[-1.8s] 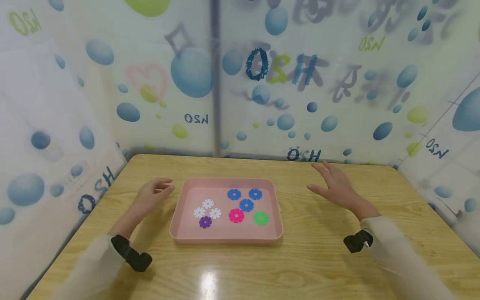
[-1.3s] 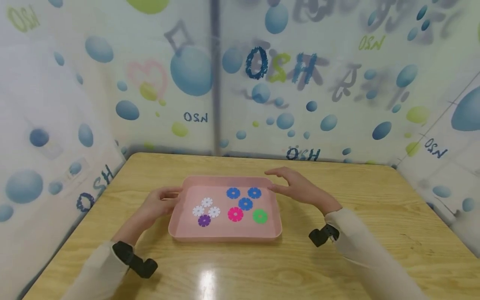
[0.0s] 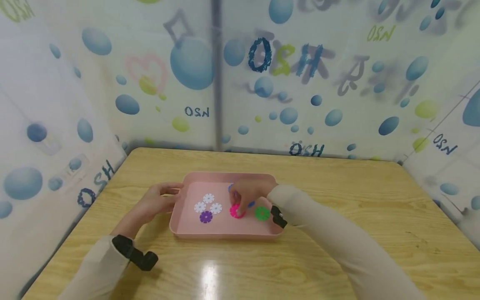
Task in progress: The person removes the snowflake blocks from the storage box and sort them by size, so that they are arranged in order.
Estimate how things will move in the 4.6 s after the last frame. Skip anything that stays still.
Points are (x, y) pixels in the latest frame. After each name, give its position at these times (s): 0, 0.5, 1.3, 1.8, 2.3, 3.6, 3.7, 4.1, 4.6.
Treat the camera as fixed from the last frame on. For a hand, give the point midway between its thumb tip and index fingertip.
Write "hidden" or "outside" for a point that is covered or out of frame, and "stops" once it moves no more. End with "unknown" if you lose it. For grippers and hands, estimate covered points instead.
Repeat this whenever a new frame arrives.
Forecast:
pink snowflake block: (237, 211) (238, 210) (239, 209) (254, 195) (286, 189) (290, 200) stops
right hand: (232, 211) (232, 210) (231, 209) (249, 194) (281, 186) (285, 197) (286, 197) (285, 198) (282, 188)

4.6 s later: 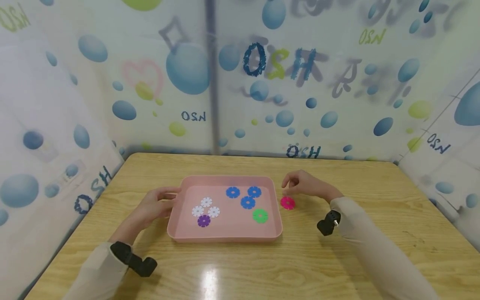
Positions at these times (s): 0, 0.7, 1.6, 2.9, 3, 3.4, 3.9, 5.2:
green snowflake block: (260, 216) (260, 216) (260, 216) (260, 216) (261, 216) (263, 215) (276, 204) (305, 203)
right hand: (280, 190) (251, 200) (255, 213) (255, 214) (255, 214) (258, 213) (271, 202) (301, 200)

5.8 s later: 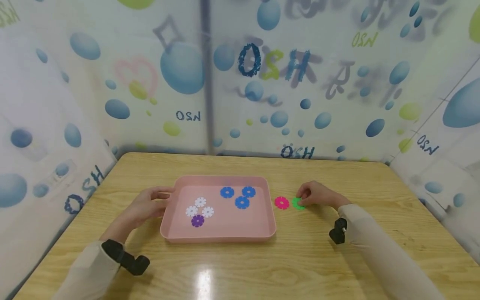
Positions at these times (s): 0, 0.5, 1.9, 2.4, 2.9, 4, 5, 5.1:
blue snowflake block: (242, 203) (242, 203) (242, 203) (242, 202) (241, 203) (241, 202) (264, 191) (270, 191)
right hand: (294, 201) (295, 195) (242, 195) (237, 200) (234, 202) (236, 201) (259, 190) (265, 191)

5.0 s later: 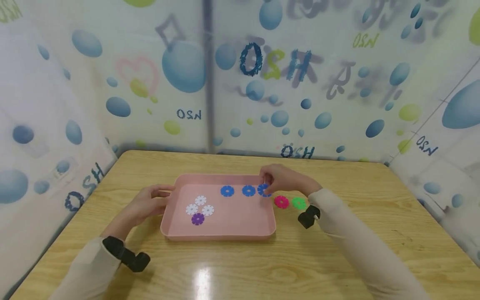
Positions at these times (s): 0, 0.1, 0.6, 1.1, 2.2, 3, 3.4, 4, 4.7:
blue snowflake block: (265, 190) (270, 190) (301, 194) (317, 203) stops
right hand: (259, 189) (265, 190) (296, 192) (312, 201) (310, 199) (274, 185) (249, 187) (225, 188) (219, 192)

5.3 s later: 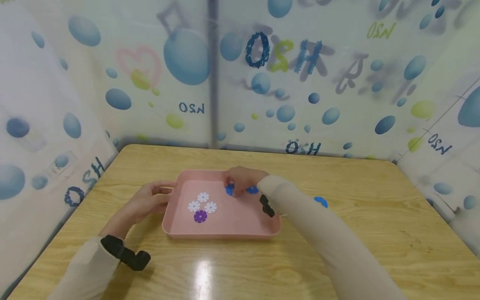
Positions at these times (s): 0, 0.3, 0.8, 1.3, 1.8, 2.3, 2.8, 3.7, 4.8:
blue snowflake block: (231, 190) (233, 195) (233, 196) (236, 196) (247, 189) (285, 183) (321, 192) (338, 204) (339, 206)
right hand: (225, 192) (226, 195) (226, 198) (227, 196) (238, 188) (276, 181) (313, 190) (330, 201) (327, 194)

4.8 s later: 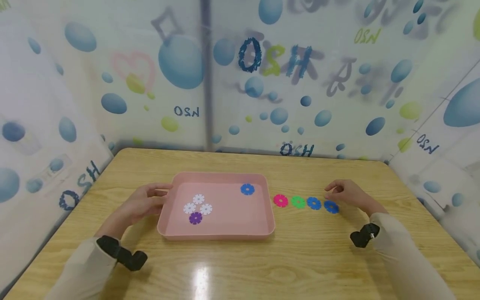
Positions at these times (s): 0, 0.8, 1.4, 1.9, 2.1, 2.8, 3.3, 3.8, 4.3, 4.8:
blue snowflake block: (247, 189) (247, 189) (247, 189) (246, 189) (247, 189) (246, 191) (251, 197) (262, 186) (307, 187) (340, 200)
right hand: (321, 194) (261, 184) (244, 186) (241, 187) (240, 187) (242, 193) (243, 196) (255, 185) (300, 185) (332, 198)

